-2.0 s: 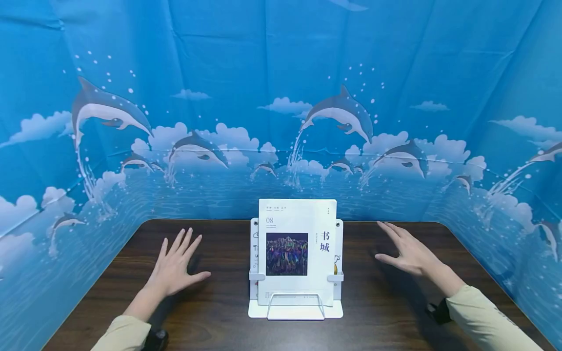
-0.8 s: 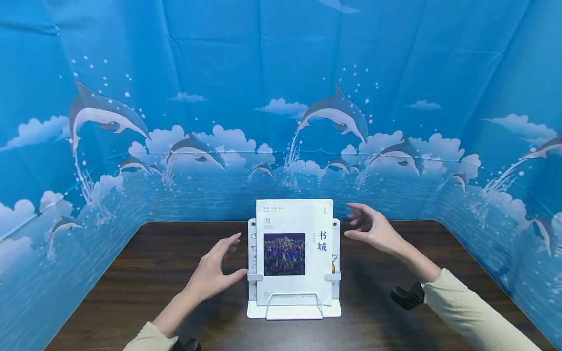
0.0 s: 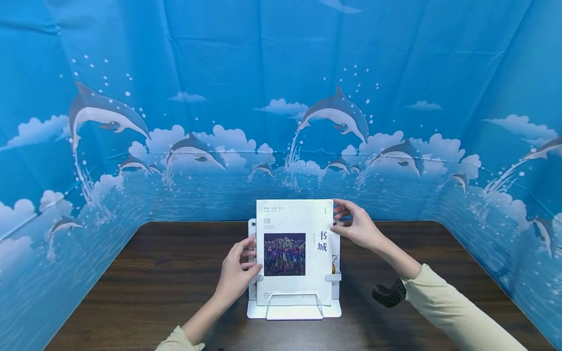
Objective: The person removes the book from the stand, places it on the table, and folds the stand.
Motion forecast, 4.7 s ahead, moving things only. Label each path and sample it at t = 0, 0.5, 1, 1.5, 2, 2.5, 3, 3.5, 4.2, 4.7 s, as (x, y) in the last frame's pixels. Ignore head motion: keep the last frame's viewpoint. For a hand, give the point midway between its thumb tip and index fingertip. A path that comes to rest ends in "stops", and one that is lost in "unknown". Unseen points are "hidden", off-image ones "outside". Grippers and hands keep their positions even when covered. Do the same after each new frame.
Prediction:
white book with dark cover picture: (294, 252) (295, 252) (295, 252) (295, 253) (295, 253) (295, 253) (293, 252) (294, 246) (295, 224) (300, 214)
left hand: (251, 251) (252, 250) (252, 251) (253, 251) (253, 252) (253, 251) (251, 250) (252, 243) (252, 222) (254, 214)
right hand: (325, 213) (326, 212) (326, 213) (326, 229) (325, 243) (325, 246) (323, 246) (324, 239) (327, 219) (332, 209)

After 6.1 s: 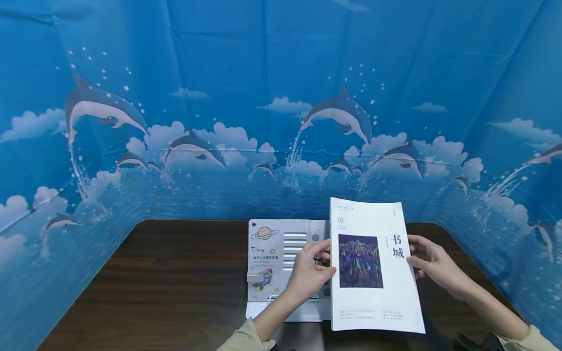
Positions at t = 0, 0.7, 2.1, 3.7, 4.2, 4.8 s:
white book with dark cover picture: (372, 261) (395, 282) (404, 294) stops
left hand: (329, 254) (356, 278) (369, 299) (359, 295) unknown
right hand: (397, 246) (413, 266) (419, 278) (419, 286) stops

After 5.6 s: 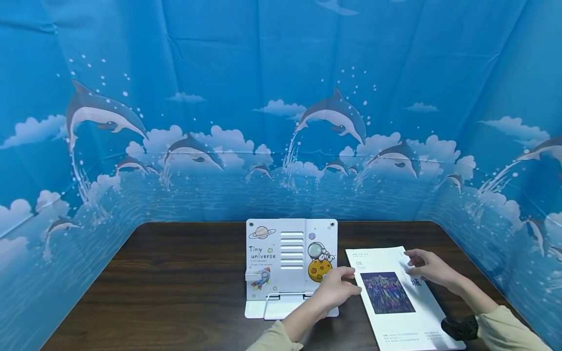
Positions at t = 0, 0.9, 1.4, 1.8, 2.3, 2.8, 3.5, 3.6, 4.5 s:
left hand: (353, 281) (257, 258) (232, 247) (241, 252) (242, 253) (242, 255) (242, 254) (242, 255) (242, 264)
right hand: (400, 264) (356, 254) (338, 253) (329, 254) (327, 255) (327, 255) (327, 255) (327, 255) (325, 246)

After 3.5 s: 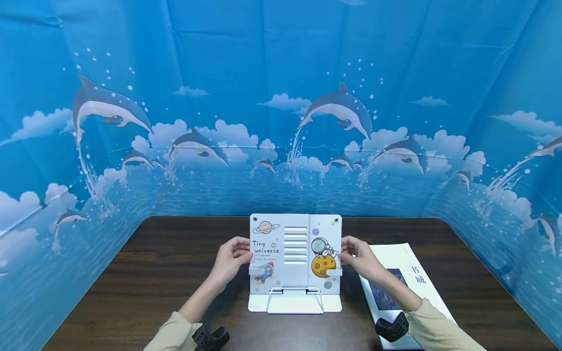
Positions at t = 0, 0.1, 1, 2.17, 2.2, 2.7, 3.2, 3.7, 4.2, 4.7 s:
left hand: (246, 249) (246, 249) (246, 259) (253, 276) (253, 276) (252, 275) (240, 250) (241, 241) stops
right hand: (330, 251) (330, 251) (329, 242) (323, 233) (323, 233) (323, 233) (325, 242) (320, 277) (310, 290) (305, 289)

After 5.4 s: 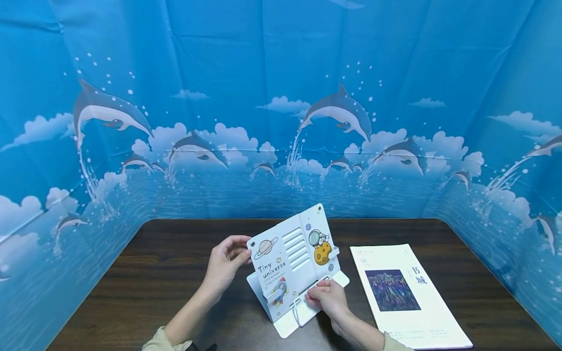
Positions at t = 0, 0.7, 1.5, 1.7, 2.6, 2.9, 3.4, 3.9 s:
left hand: (244, 246) (246, 255) (250, 264) (252, 267) (266, 276) (272, 278) stops
right hand: (305, 290) (308, 288) (307, 284) (307, 283) (309, 275) (310, 274) (309, 273) (310, 266)

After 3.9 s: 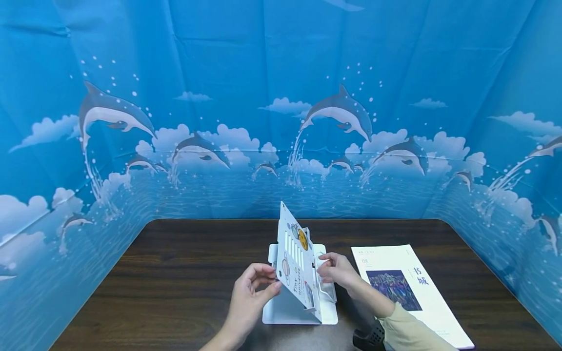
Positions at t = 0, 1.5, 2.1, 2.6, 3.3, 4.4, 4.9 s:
left hand: (272, 278) (272, 286) stops
right hand: (311, 266) (278, 271) (278, 270) (294, 267) (307, 266) (305, 271) (303, 275)

